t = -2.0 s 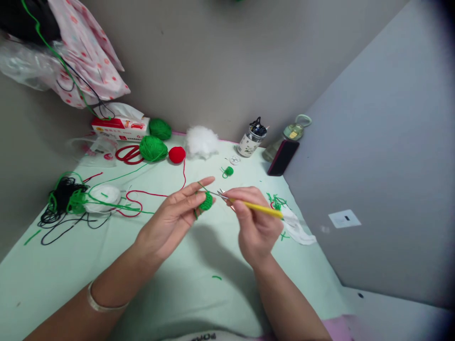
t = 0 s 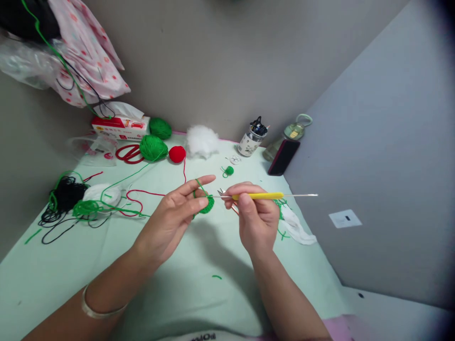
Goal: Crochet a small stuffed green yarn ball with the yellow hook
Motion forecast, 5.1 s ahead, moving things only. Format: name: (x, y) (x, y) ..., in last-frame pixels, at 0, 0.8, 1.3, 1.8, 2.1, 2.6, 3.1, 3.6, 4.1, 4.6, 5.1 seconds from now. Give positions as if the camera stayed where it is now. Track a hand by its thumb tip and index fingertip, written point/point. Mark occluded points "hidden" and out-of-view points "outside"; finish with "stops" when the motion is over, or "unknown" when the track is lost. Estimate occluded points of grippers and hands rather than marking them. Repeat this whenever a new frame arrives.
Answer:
yellow crochet hook: (260, 196) (249, 200) (259, 191) (264, 207) (253, 207) (249, 195) (254, 186) (262, 202) (265, 204) (235, 234) (255, 189)
left hand: (209, 196)/(213, 178) (214, 201)/(220, 184) (210, 200)/(216, 185) (208, 194)/(214, 180) (215, 199)/(217, 181) (213, 196)/(217, 181) (211, 202)/(215, 180) (209, 199)/(212, 178) (209, 195)/(213, 178) (210, 196)/(220, 186) (213, 201)/(219, 183)
right hand: (241, 194)/(228, 194) (228, 196)/(217, 195) (244, 191)/(229, 195) (236, 200)/(225, 196) (226, 200)/(216, 196) (233, 192)/(222, 193) (242, 187)/(229, 192) (238, 199)/(224, 198) (241, 199)/(226, 196) (219, 210)/(206, 204) (238, 187)/(227, 190)

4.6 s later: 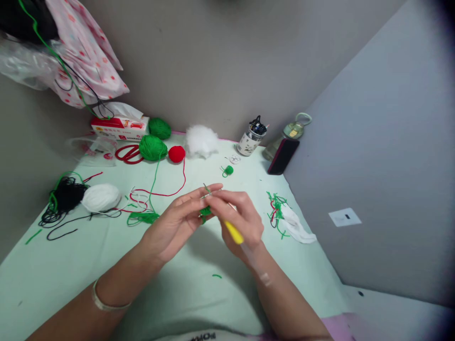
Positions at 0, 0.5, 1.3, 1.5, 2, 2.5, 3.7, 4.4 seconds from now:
yellow crochet hook: (235, 233) (254, 188) (262, 198) (249, 205) (259, 196) (254, 187) (224, 238) (253, 185)
small green crochet piece: (206, 211) (211, 205) (203, 198) (207, 199) (202, 199) (208, 204) (204, 211) (209, 204)
left hand: (210, 195)/(219, 185) (213, 201)/(219, 183) (208, 193)/(211, 176) (216, 201)/(216, 181) (206, 193)/(212, 181) (209, 199)/(217, 184) (211, 196)/(218, 183) (213, 202)/(217, 180)
right hand: (219, 210)/(205, 204) (237, 187)/(226, 190) (239, 196)/(225, 195) (225, 198)/(214, 194) (237, 194)/(226, 192) (240, 186)/(229, 191) (216, 210)/(200, 204) (241, 185)/(229, 190)

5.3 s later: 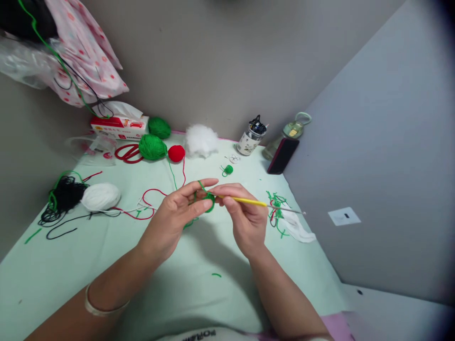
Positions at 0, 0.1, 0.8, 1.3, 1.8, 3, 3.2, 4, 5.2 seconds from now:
yellow crochet hook: (250, 202) (250, 202) (254, 188) (247, 225) (255, 194) (260, 211) (232, 240) (235, 230) (364, 180)
small green crochet piece: (209, 202) (207, 199) (210, 203) (203, 200) (210, 203) (205, 200) (206, 199) (206, 210) (391, 192)
left hand: (214, 199)/(216, 181) (213, 197)/(212, 176) (212, 198)/(218, 179) (211, 200)/(211, 177) (211, 199)/(215, 179) (210, 199)/(210, 178) (211, 199)/(209, 174) (212, 196)/(218, 182) unknown
right hand: (227, 196)/(215, 192) (222, 200)/(211, 194) (236, 188)/(225, 187) (220, 211)/(208, 203) (237, 193)/(223, 193) (235, 207)/(220, 201) (214, 212)/(201, 206) (216, 209)/(203, 201) (353, 186)/(345, 189)

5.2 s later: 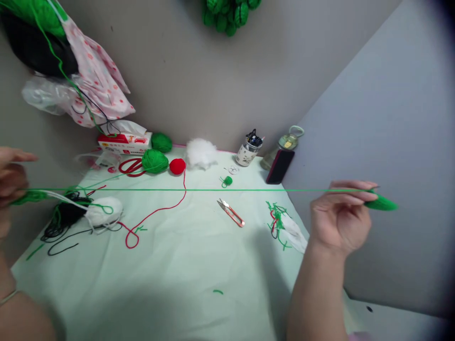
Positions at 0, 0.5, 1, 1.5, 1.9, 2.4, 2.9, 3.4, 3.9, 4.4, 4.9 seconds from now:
yellow crochet hook: (355, 191) (241, 228) (251, 224) (249, 230) (247, 219) (248, 236) (243, 230) (251, 223) (246, 219) (245, 249) (250, 225)
small green crochet piece: (381, 203) (230, 257) (233, 241) (220, 236) (214, 234) (207, 232) (211, 238) (206, 230) (212, 238) (208, 236) (208, 237)
right hand: (345, 197)/(339, 200) (235, 228)/(225, 237) (244, 221)/(235, 226) (233, 226)/(224, 225) (238, 217)/(229, 223) (227, 235)/(216, 231) (228, 227)/(219, 227) (235, 225)/(226, 223) (238, 218)/(228, 224) (226, 242)/(215, 235) (235, 228)/(224, 228)

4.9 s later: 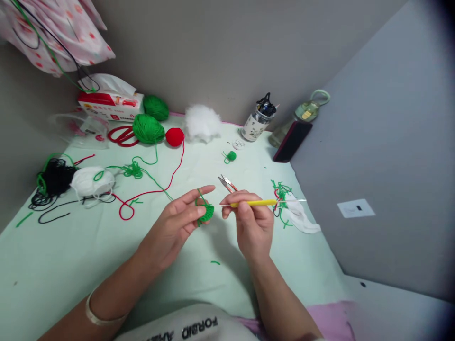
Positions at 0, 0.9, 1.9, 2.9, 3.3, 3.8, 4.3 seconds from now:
yellow crochet hook: (256, 203) (248, 201) (248, 213) (251, 197) (220, 250) (242, 223) (245, 207)
right hand: (237, 204)/(224, 204) (233, 200)/(223, 201) (227, 207)/(216, 206) (240, 196)/(228, 200) (216, 223)/(202, 216) (219, 214)/(209, 206) (228, 203)/(218, 202)

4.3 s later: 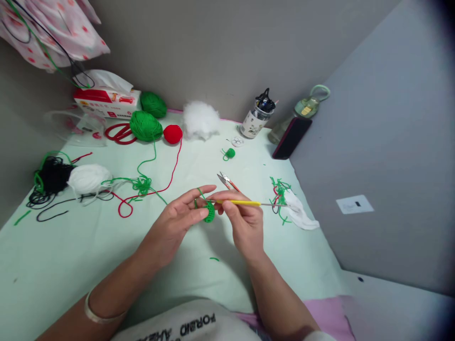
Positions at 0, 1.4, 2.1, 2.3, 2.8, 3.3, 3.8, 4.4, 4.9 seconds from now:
yellow crochet hook: (243, 203) (256, 207) (254, 202) (250, 202) (253, 211) (249, 207) (256, 208) (248, 197) (255, 204)
small green crochet piece: (208, 213) (201, 208) (202, 211) (210, 213) (203, 210) (205, 211) (198, 205) (204, 212) (201, 208)
right hand: (226, 199)/(216, 199) (235, 205)/(224, 203) (236, 203)/(225, 200) (229, 200)/(219, 198) (231, 209)/(217, 205) (230, 204)/(218, 203) (232, 205)/(221, 200) (236, 196)/(222, 201) (233, 205)/(221, 203)

